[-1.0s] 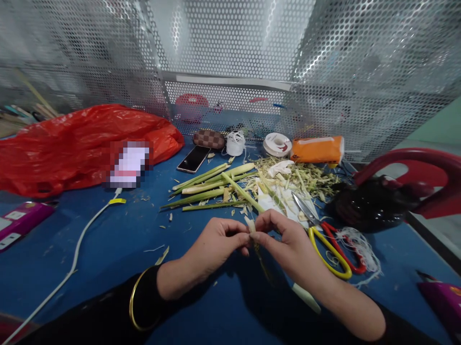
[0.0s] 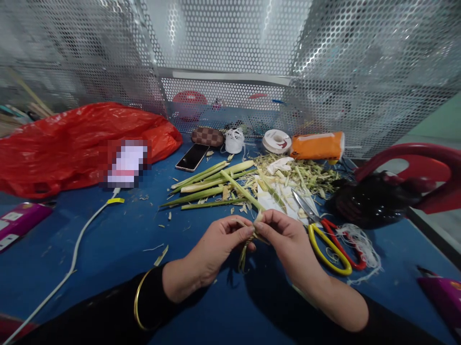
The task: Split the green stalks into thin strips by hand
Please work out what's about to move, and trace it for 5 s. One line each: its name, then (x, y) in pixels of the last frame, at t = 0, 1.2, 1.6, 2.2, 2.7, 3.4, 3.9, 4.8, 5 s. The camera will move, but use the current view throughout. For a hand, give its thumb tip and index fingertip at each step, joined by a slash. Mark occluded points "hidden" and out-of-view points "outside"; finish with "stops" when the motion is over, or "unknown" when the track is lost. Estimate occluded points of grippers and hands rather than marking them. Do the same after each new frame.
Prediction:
folded green stalk piece: (251, 238) (245, 228) (245, 229) (246, 234) (247, 239) (250, 230) (241, 241) (247, 237) (246, 237)
left hand: (259, 228)/(256, 231) (254, 222)/(250, 222) (254, 222)/(251, 222) (255, 225)/(252, 230) (259, 232)/(254, 231) (255, 233)/(252, 231) (253, 234)/(250, 233) (257, 238)/(253, 231) (257, 238)/(252, 233)
right hand: (254, 222)/(259, 229) (256, 222)/(256, 228) (257, 224)/(256, 231) (258, 224)/(252, 209) (260, 224)/(259, 233) (254, 224)/(258, 237) (261, 229)/(250, 233) (253, 229)/(260, 238) (253, 230)/(259, 238)

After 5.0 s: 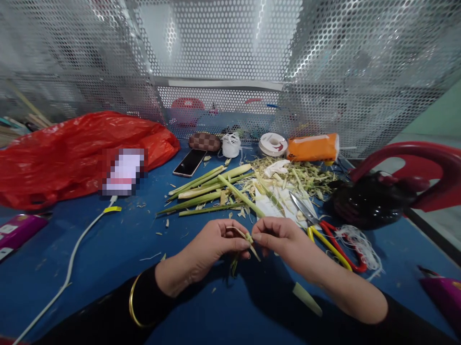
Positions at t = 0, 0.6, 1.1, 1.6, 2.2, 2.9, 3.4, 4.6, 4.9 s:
folded green stalk piece: (244, 242) (245, 241) (245, 240) (245, 240) (245, 236) (242, 239) (241, 242) (235, 236) (235, 234)
left hand: (254, 244)/(250, 239) (256, 238)/(250, 239) (254, 238)/(248, 239) (254, 239)/(250, 241) (254, 239)/(251, 240) (250, 235)/(246, 239) (253, 235)/(246, 239) (246, 229)/(239, 236) (246, 225)/(241, 232)
right hand: (251, 235)/(256, 244) (252, 233)/(255, 242) (251, 232)/(254, 240) (251, 228)/(257, 242) (251, 224)/(265, 247) (257, 227)/(254, 232) (375, 256)/(363, 251) (293, 200)/(292, 205) (302, 190)/(303, 195)

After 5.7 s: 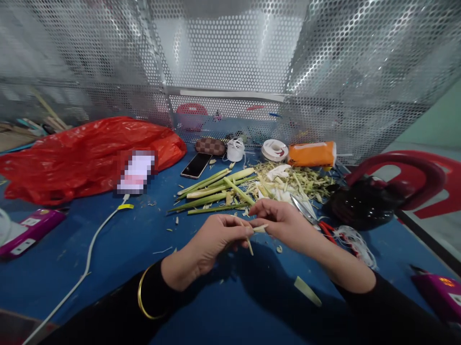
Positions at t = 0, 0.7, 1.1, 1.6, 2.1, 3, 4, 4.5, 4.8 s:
folded green stalk piece: (247, 233) (236, 226) (249, 238) (238, 225) (249, 248) (238, 224) (234, 228) (240, 232) (243, 233)
short white string: (249, 216) (254, 212) (247, 219) (262, 227) (251, 232) (254, 211) (248, 220) (245, 225) (247, 225)
left hand: (255, 230)/(250, 235) (248, 220)/(244, 221) (258, 236)/(253, 238) (248, 219)/(245, 219) (260, 246)/(257, 248) (248, 219)/(245, 222) (246, 219)/(243, 223) (248, 227)/(247, 229) (253, 226)/(251, 229)
right hand: (253, 222)/(252, 219) (259, 216)/(256, 214) (251, 220)/(249, 218) (262, 218)/(260, 218) (254, 232)/(250, 230) (264, 206)/(267, 214) (255, 221)/(255, 224) (251, 223)/(249, 225) (253, 220)/(252, 225)

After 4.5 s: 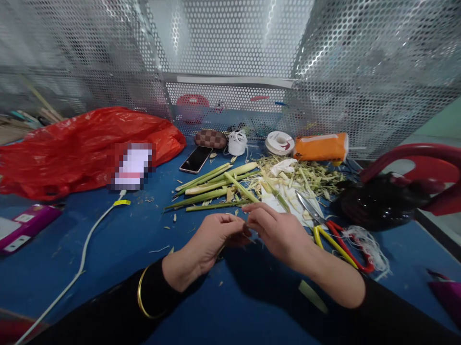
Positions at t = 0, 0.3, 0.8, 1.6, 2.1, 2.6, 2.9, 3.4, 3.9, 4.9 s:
folded green stalk piece: (241, 233) (243, 234) (245, 236) (247, 222) (237, 218) (240, 222) (251, 232) (243, 221) (239, 220) (235, 222)
short white string: (246, 224) (248, 225) (249, 228) (260, 219) (248, 224) (244, 224) (256, 239) (252, 220) (255, 226) (244, 226)
left hand: (249, 227)/(248, 229) (254, 227)/(252, 229) (257, 235)/(250, 232) (252, 221)/(252, 215) (245, 212)/(243, 209) (247, 223)/(249, 220) (258, 237)/(257, 235) (251, 220)/(252, 216) (247, 216)/(247, 212) (246, 214)/(241, 214)
right hand: (252, 223)/(250, 224) (255, 220)/(253, 225) (253, 222)/(256, 229) (249, 218)/(256, 228) (251, 225)/(246, 230) (251, 224)/(247, 230) (254, 217)/(256, 226) (249, 224)/(253, 233) (267, 227)/(263, 228) (258, 228)/(252, 241)

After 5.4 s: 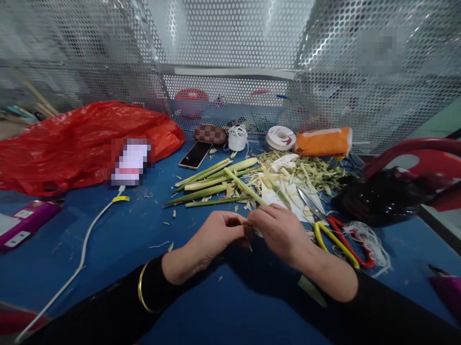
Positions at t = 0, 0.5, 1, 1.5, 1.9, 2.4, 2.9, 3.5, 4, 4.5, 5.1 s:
folded green stalk piece: (244, 231) (248, 229) (250, 231) (237, 212) (245, 230) (247, 228) (250, 230) (240, 220) (248, 231) (249, 231) (236, 217)
left hand: (256, 233)/(254, 235) (259, 232)/(255, 227) (254, 234)/(258, 234) (245, 210)/(242, 209) (256, 229)/(254, 230) (253, 234)/(253, 229) (251, 230)/(256, 232) (250, 221)/(247, 220) (261, 234)/(253, 228) (253, 234)/(261, 235) (246, 208)/(240, 210)

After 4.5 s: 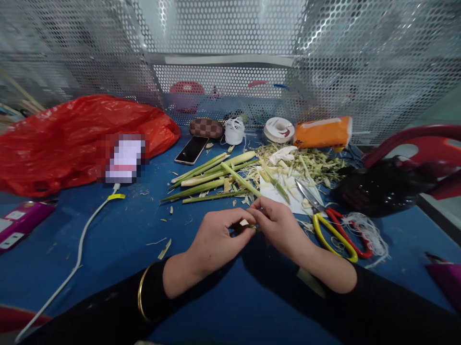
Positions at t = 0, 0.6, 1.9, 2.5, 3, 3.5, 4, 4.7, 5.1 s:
folded green stalk piece: (246, 225) (233, 212) (235, 220) (233, 221) (239, 236) (247, 236) (249, 238) (247, 242) (246, 243)
short white string: (245, 217) (242, 212) hidden (250, 228) hidden hidden hidden (247, 229) (245, 229)
left hand: (250, 229)/(258, 229) (242, 203)/(237, 204) (246, 211)/(243, 209) (245, 213)/(240, 214) (242, 226)/(243, 226) (243, 239)/(246, 229) (245, 233)/(247, 237) (246, 229)/(245, 233) (247, 225)/(242, 230)
right hand: (249, 210)/(250, 219) (249, 212)/(249, 221) (241, 220)/(241, 221) (248, 215)/(256, 225) (247, 222)/(247, 234) (252, 229)/(253, 240) (252, 229)/(254, 240) (254, 234)/(250, 245) (254, 234)/(250, 244)

